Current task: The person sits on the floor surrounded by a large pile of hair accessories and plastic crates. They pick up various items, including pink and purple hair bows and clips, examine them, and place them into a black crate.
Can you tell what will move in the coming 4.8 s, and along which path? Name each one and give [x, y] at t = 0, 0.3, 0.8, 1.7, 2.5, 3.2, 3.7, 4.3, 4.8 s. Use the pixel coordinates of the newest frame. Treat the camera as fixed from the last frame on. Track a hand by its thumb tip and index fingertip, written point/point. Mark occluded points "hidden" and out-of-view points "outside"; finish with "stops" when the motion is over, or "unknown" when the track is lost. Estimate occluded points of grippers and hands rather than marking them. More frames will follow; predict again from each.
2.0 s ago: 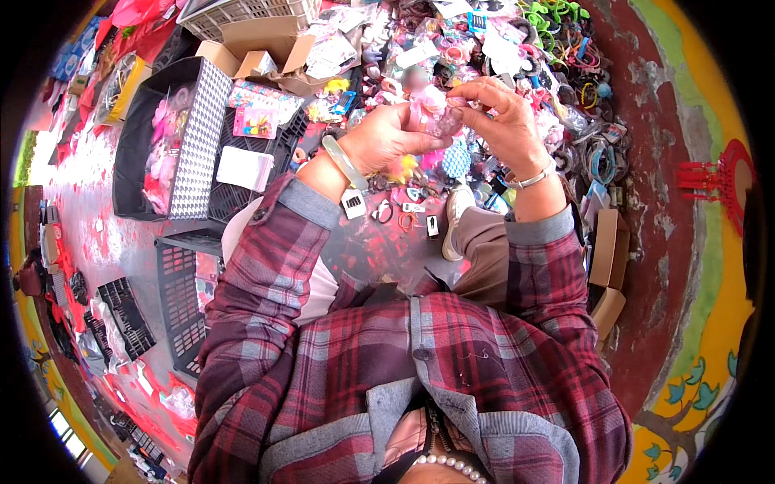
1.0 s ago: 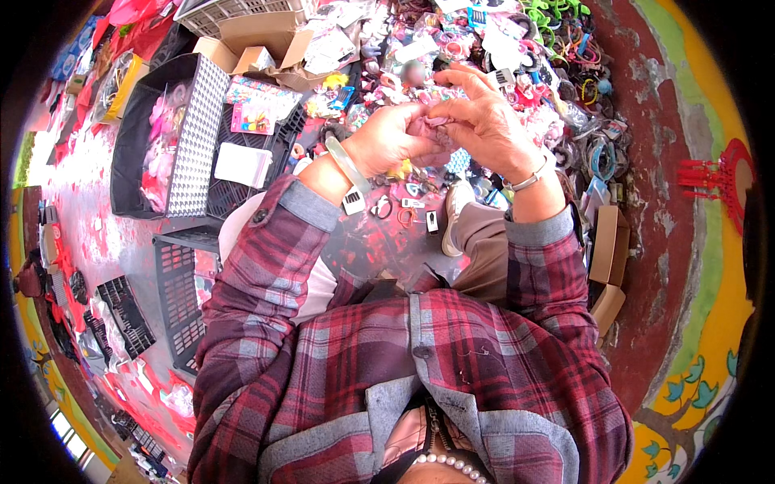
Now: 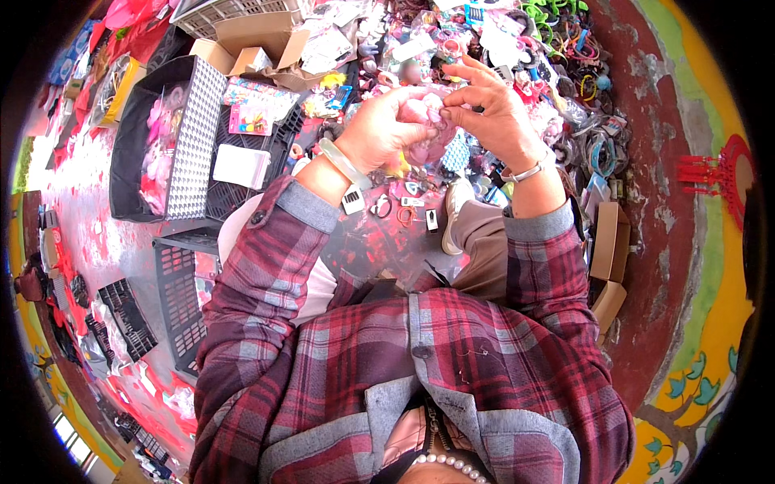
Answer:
clear bag of pink hair accessories: [427, 131] [428, 134] [417, 135] [410, 134] [402, 131] [407, 135] [406, 140] [406, 150] [441, 76]
left hand: [433, 129]/[435, 97] [436, 114]/[444, 102] [407, 95]/[425, 94] [403, 85]/[423, 84] [390, 72]/[412, 79] [398, 80]/[420, 83] [401, 82]/[422, 86] [406, 87]/[424, 93] [390, 72]/[408, 69]
right hand: [448, 113]/[444, 100] [452, 110]/[446, 101] [444, 110]/[434, 101] [422, 132]/[416, 106] [431, 124]/[421, 96] [431, 116]/[429, 98] [426, 122]/[419, 106] [427, 115]/[425, 114] [483, 72]/[482, 71]

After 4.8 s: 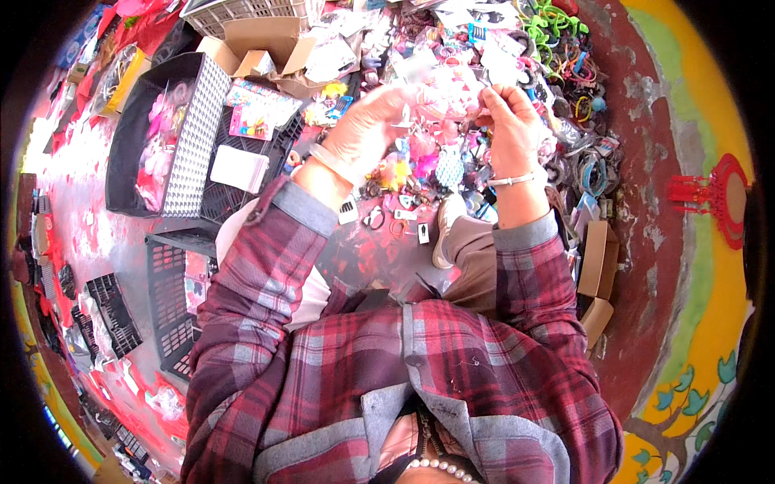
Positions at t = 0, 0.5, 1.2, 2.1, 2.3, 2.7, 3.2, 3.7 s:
clear bag of pink hair accessories: [446, 94] [421, 87] [418, 88] [423, 97] [422, 98] [419, 100] [416, 90] [429, 101]
left hand: [400, 87]/[415, 85] [395, 88]/[404, 83] [401, 88]/[408, 80] [405, 93]/[411, 80] [404, 90]/[409, 78] [404, 85]/[408, 77] [399, 83]/[407, 71] [413, 102]/[424, 86]
right hand: [486, 92]/[484, 91] [466, 98]/[467, 97] [458, 102]/[460, 99] [455, 104]/[461, 102] [452, 107]/[456, 104] [452, 110]/[457, 110] [454, 99]/[456, 100] [468, 101]/[469, 99]

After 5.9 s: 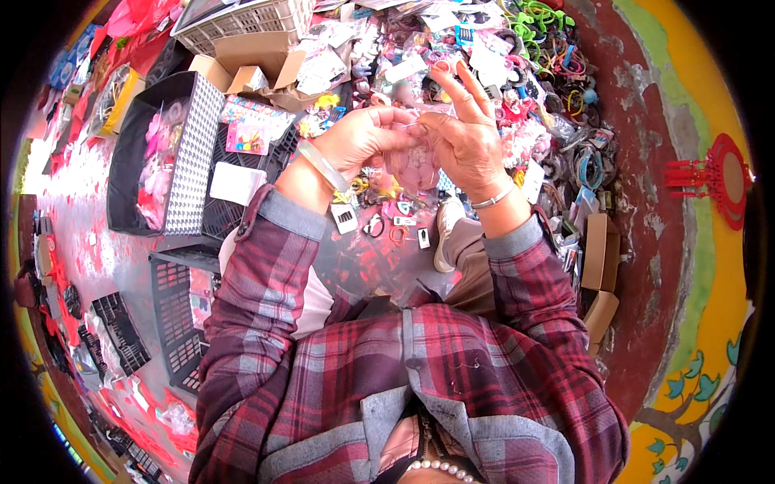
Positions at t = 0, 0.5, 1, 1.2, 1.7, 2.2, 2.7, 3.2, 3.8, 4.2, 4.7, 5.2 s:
clear bag of pink hair accessories: [413, 160] [423, 150] [424, 148] [425, 148] [422, 146] [411, 151] [414, 153] [408, 135] [385, 125] [392, 131] [409, 148] [410, 152]
left hand: [418, 134]/[426, 121] [418, 131]/[431, 118] [402, 110]/[422, 115] [405, 109]/[425, 114] [400, 108]/[418, 107] [401, 106]/[418, 103] [415, 126]/[430, 117] [378, 96]/[399, 95] [343, 88]/[366, 82] [348, 91]/[372, 87] [375, 104]/[398, 102] [389, 117]/[402, 107]
right hand: [434, 124]/[427, 117] [429, 128]/[429, 120] [431, 122]/[437, 118] [437, 117]/[440, 119] [436, 116]/[440, 117] [424, 113]/[420, 101] [427, 122]/[426, 119] [517, 85]/[518, 83] [470, 150]/[467, 147] [465, 128]/[462, 127] [437, 126]/[426, 105] [436, 117]/[427, 111]

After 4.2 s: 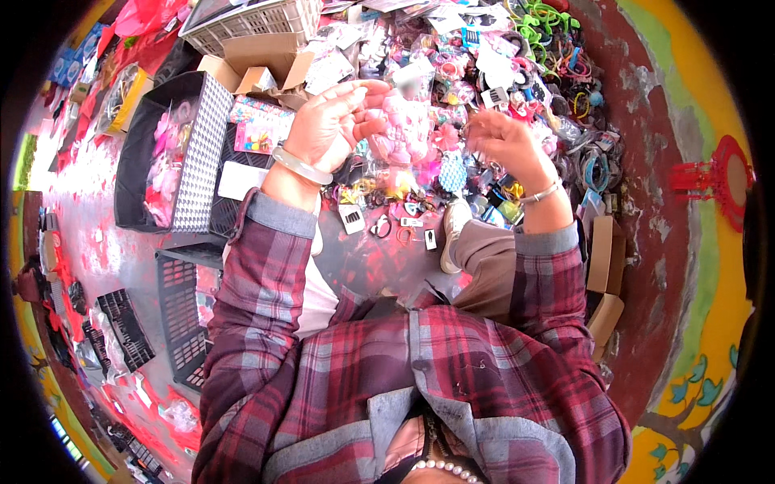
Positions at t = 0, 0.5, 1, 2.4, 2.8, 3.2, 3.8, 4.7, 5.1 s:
clear bag of pink hair accessories: [401, 131] [419, 147] [419, 151] [418, 154] [415, 148] [420, 151] [423, 165] [430, 154] [426, 164]
left hand: [358, 90]/[381, 87] [384, 104]/[407, 103] [398, 117]/[411, 107] [400, 117]/[408, 111] [407, 121]/[416, 95] [398, 111]/[413, 93] [421, 148]/[427, 139] [409, 120]/[415, 125] [412, 138]/[406, 139]
right hand: [473, 129]/[470, 128] [445, 126]/[434, 105] [444, 118]/[435, 111] [465, 124]/[451, 126] [441, 123]/[431, 110] [456, 123]/[451, 119] [438, 140]/[437, 134] [467, 120]/[462, 121] [463, 125]/[459, 124]

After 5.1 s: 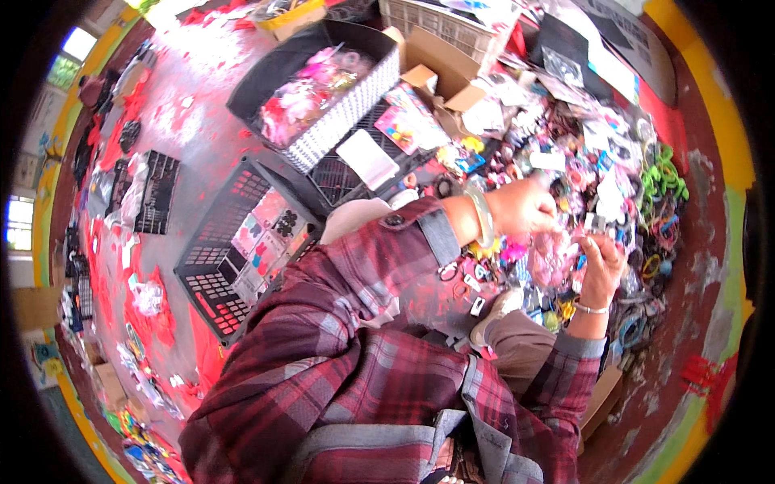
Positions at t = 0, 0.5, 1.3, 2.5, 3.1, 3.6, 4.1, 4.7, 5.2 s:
clear bag of pink hair accessories: [552, 257] [436, 106] [294, 99] stops
left hand: [554, 231]/[546, 227] [416, 85]/[418, 90] [281, 118]/[275, 118] [363, 184]/[363, 190] [449, 130]/[450, 146] [325, 177]/[332, 178] [336, 157]/[339, 160] [369, 184]/[364, 168] [378, 187]/[374, 176]
right hand: [585, 242]/[583, 239] [593, 197]/[578, 203] [550, 194]/[541, 204] [565, 251]/[557, 254] [604, 252]/[592, 264] [567, 232]/[560, 244] [556, 228]/[548, 241] [554, 234]/[546, 245] [548, 234]/[540, 247]

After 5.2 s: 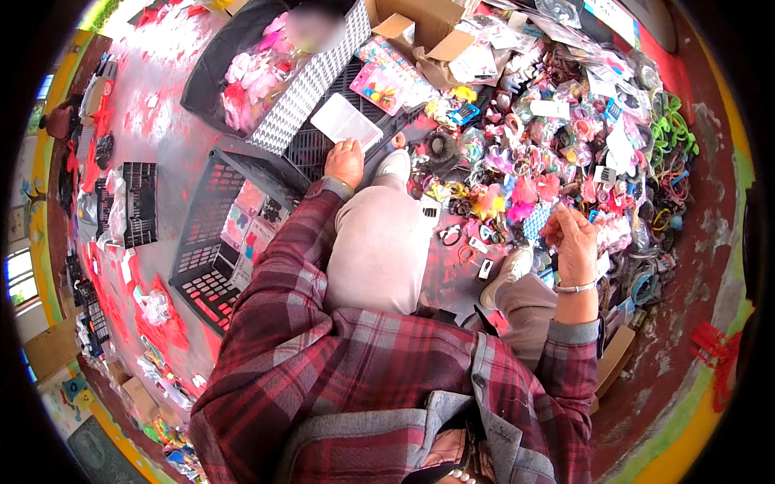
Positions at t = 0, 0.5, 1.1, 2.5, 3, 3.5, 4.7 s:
empty clear plastic bag: hidden hidden hidden [345, 124] [362, 151] [381, 168] [598, 213]
left hand: [362, 154]/[357, 143] [354, 149]/[354, 150] [364, 149]/[355, 138] [352, 138]/[352, 138] [359, 150]/[363, 146] [332, 123]/[323, 114] [587, 191]/[588, 195]
right hand: [562, 205]/[553, 220] [561, 208]/[553, 220] [556, 209]/[548, 223] [504, 194]/[498, 209] [368, 142]/[365, 154] [390, 156]/[387, 163] [641, 237]/[627, 232]

